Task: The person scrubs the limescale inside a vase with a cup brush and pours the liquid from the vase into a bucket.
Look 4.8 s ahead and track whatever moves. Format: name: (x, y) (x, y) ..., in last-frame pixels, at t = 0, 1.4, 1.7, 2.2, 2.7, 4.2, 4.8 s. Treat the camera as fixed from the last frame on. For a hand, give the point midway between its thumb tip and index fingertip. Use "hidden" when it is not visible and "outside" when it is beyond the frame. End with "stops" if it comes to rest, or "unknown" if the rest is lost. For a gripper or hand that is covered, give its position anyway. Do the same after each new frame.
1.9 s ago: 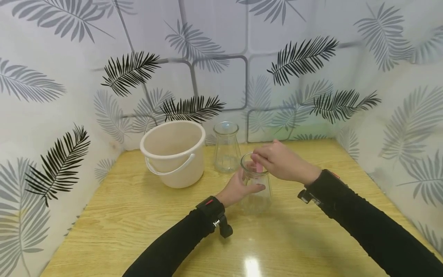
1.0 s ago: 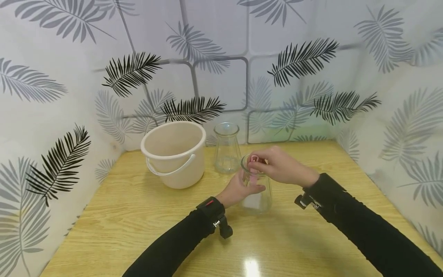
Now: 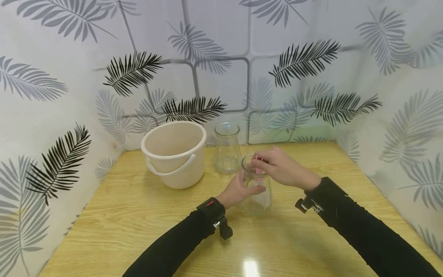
clear glass vase: (256, 187) (244, 181) stops
pink-handled sponge cup brush: (258, 179) (247, 177) (247, 175) (250, 175) (253, 169) (257, 162) (249, 175)
left hand: (260, 172) (253, 175) stops
right hand: (252, 164) (253, 159) (252, 158) (254, 159) (261, 150) (266, 141) (256, 154)

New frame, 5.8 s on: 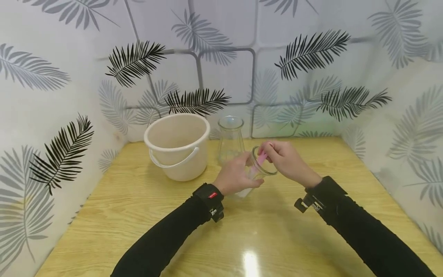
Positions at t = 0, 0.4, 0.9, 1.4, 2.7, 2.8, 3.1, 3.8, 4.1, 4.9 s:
pink-handled sponge cup brush: (253, 170) (262, 164) (263, 164) (267, 154) (262, 155) (252, 163) (250, 164) (253, 163) (247, 164) (246, 164)
right hand: (259, 150) (270, 142) (269, 145) (272, 140) (269, 151) (261, 157) (261, 156) (263, 153) (261, 150) (257, 148)

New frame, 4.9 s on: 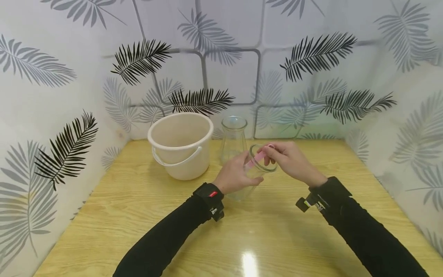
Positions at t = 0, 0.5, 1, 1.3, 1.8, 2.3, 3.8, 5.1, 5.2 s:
pink-handled sponge cup brush: (250, 165) (267, 154) (258, 160) (271, 151) (255, 168) (255, 173) (266, 157) (263, 164) (255, 172)
right hand: (262, 149) (278, 137) (265, 147) (278, 136) (259, 155) (262, 155) (281, 133) (271, 142) (265, 150)

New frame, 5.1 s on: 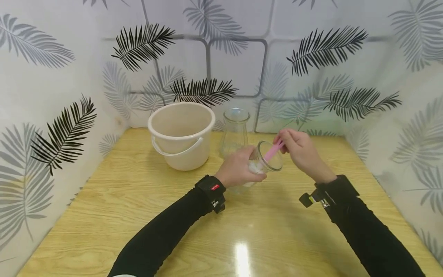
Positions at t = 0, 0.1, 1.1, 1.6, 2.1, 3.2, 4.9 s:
pink-handled sponge cup brush: (266, 159) (257, 167) (264, 163) (259, 168) hidden (262, 167) (320, 131)
right hand: (274, 137) (268, 145) (272, 147) (267, 152) unknown

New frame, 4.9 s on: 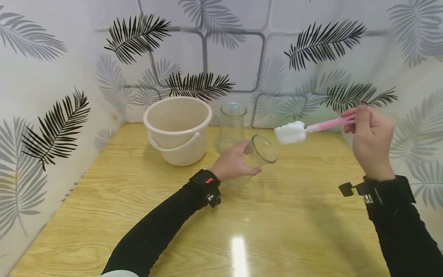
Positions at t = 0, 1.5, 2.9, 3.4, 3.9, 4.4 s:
clear glass vase: (246, 164) (229, 139) (231, 112) (267, 123) (267, 128) (265, 133)
pink-handled sponge cup brush: (316, 127) (279, 186) stops
left hand: (256, 159) (228, 123) (222, 100) (268, 108) (269, 118) (265, 124)
right hand: (334, 118) (241, 150) (248, 115) (267, 127) (269, 134) (267, 139)

